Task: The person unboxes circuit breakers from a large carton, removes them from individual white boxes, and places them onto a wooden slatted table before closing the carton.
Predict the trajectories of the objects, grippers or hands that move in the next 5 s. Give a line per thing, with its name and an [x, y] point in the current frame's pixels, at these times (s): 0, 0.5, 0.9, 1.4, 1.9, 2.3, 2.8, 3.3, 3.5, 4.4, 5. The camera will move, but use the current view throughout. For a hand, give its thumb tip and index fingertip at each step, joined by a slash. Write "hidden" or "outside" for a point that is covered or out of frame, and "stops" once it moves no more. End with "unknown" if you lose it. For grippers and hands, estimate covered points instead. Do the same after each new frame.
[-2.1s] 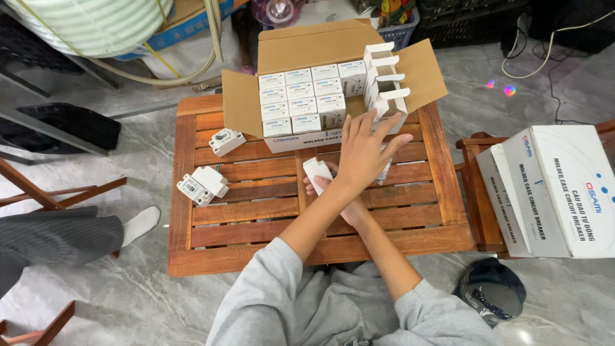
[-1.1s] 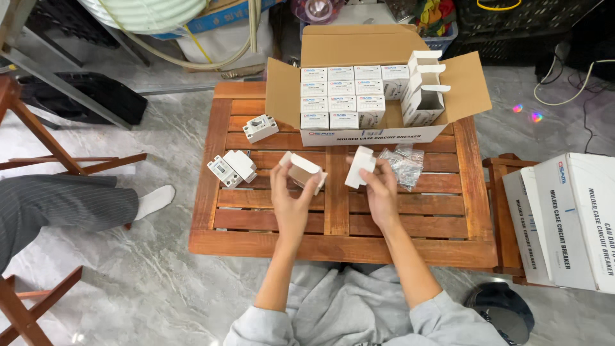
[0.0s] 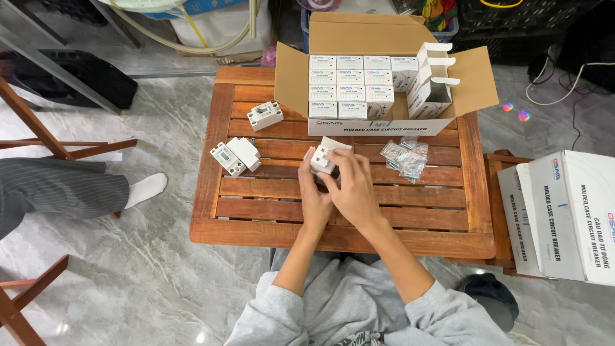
small clear bag of screws: hidden hidden hidden [418, 142] [404, 138] [355, 161] hidden hidden hidden hidden hidden
left hand: [345, 180]/[312, 151] [352, 180]/[314, 151] [352, 179]/[314, 150] [354, 180]/[316, 151] [353, 179]/[316, 151] [352, 179]/[314, 150] [348, 182]/[314, 151] [341, 180]/[305, 155] [341, 177]/[310, 157] [347, 183]/[314, 151] [336, 184]/[328, 157]
right hand: [319, 173]/[329, 156] [390, 149]/[388, 145] [411, 134]/[420, 134] [408, 138]/[418, 140] [405, 144]/[411, 131] [367, 165]/[361, 161] [338, 176]/[330, 166] [337, 175]/[325, 161] [346, 173]/[345, 154] [328, 177]/[326, 173] [342, 178]/[353, 152]

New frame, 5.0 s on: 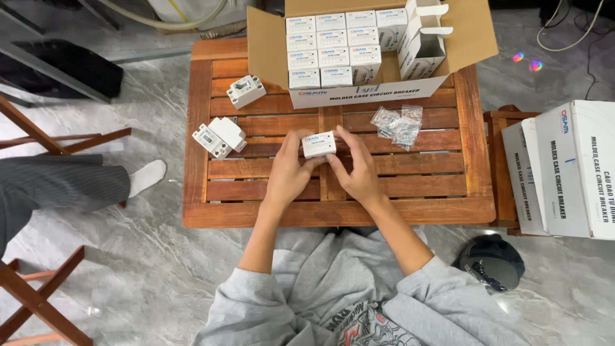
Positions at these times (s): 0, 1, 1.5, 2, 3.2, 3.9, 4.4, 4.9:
small white product box: [319, 145] [402, 28] [394, 49] [391, 42] stops
white circuit breaker: [229, 133] [229, 133] [229, 133] [229, 133] [342, 137] [346, 135] [340, 134] [341, 140]
left hand: [323, 161]/[312, 133] [396, 35]/[405, 5] [388, 52]/[391, 25] [264, 158]/[229, 133] [355, 165]/[327, 125] [349, 159]/[337, 117] [345, 155]/[331, 113] [339, 154]/[335, 123]
right hand: [329, 154]/[338, 126] [366, 143]/[367, 130] [362, 143]/[358, 135] [349, 147]/[344, 143] [351, 146]/[345, 125] [354, 147]/[356, 115] [348, 151]/[350, 119] [348, 156]/[351, 124]

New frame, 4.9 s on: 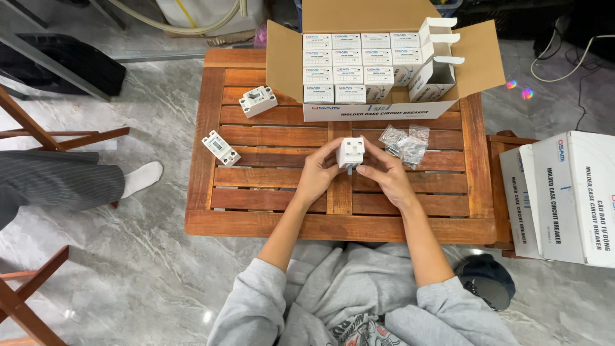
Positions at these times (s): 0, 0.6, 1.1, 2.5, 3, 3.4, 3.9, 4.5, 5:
left hand: [348, 166]/[346, 137] [349, 168]/[348, 138] [351, 170]/[350, 137] [346, 171]/[358, 144] [351, 171]/[354, 141] [352, 173]/[354, 140] [363, 180]/[351, 131] [363, 180]/[351, 133] [365, 187]/[359, 142]

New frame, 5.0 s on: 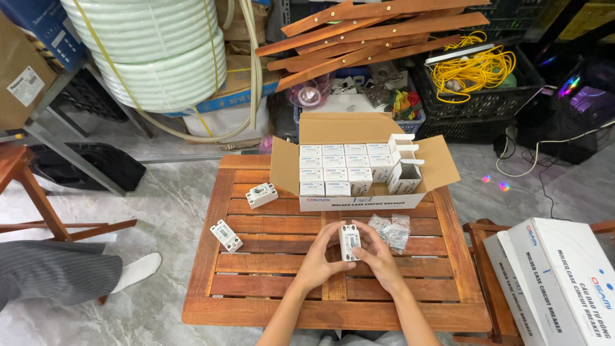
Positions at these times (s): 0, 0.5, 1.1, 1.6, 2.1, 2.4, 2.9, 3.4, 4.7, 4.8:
left hand: [355, 264]/[347, 224] [355, 270]/[352, 231] [352, 255]/[342, 220] [343, 246]/[342, 222] [347, 247]/[345, 224] [348, 247]/[345, 225] [337, 237]/[342, 233] [334, 232]/[333, 248] [358, 255]/[327, 211] [355, 254]/[325, 210]
right hand: [351, 250]/[352, 223] [355, 241]/[354, 231] [355, 249]/[352, 222] [355, 248]/[352, 221] [358, 244]/[353, 224] [359, 244]/[355, 232] [354, 242]/[348, 228] [354, 246]/[345, 234] [363, 238]/[359, 228] [361, 239]/[355, 228]

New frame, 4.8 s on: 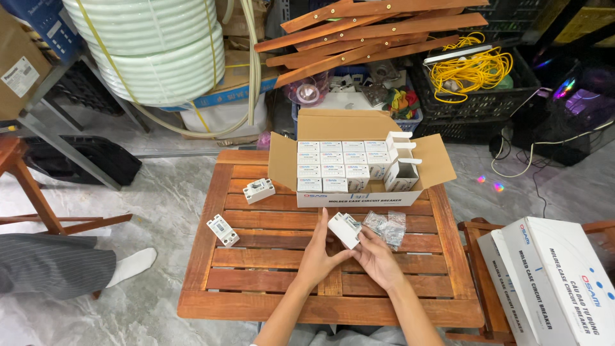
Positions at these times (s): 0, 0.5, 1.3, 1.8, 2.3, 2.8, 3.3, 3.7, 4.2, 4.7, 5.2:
left hand: [353, 251]/[324, 208] [351, 251]/[323, 209] [347, 247]/[333, 212] [349, 248]/[339, 221] [350, 247]/[342, 220] [349, 245]/[340, 214] [347, 244]/[339, 216] stops
right hand: [359, 237]/[353, 227] [357, 240]/[354, 228] [355, 241]/[354, 217] [356, 238]/[352, 220] [357, 238]/[357, 227] [354, 240]/[350, 222] [356, 239]/[355, 216] [358, 237]/[352, 219] [358, 237]/[356, 217] [359, 237]/[355, 219] [360, 236]/[358, 214]

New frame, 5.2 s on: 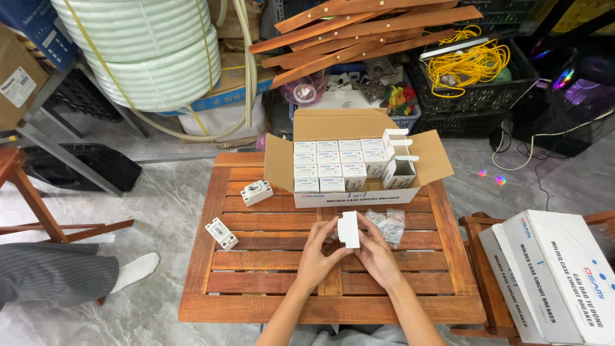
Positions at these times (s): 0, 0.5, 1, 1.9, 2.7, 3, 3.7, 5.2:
white circuit breaker: [349, 230] [347, 230] [350, 231] [344, 233] [338, 230] [344, 234] [357, 232] [367, 237]
small white product box: [399, 173] [399, 173] [399, 173] [399, 173] [399, 173] [399, 173] [399, 173] [330, 241]
left hand: [349, 249]/[339, 217] [349, 248]/[338, 215] [347, 248]/[341, 219] [348, 247]/[339, 223] [341, 242]/[332, 215] [349, 248]/[337, 215] [361, 255]/[349, 218] [345, 254]/[327, 226]
right hand: [358, 234]/[356, 213] [357, 236]/[356, 212] [355, 238]/[352, 216] [357, 233]/[352, 235] [352, 235]/[340, 242] [354, 234]/[340, 229] [349, 241]/[350, 223] [366, 244]/[378, 225]

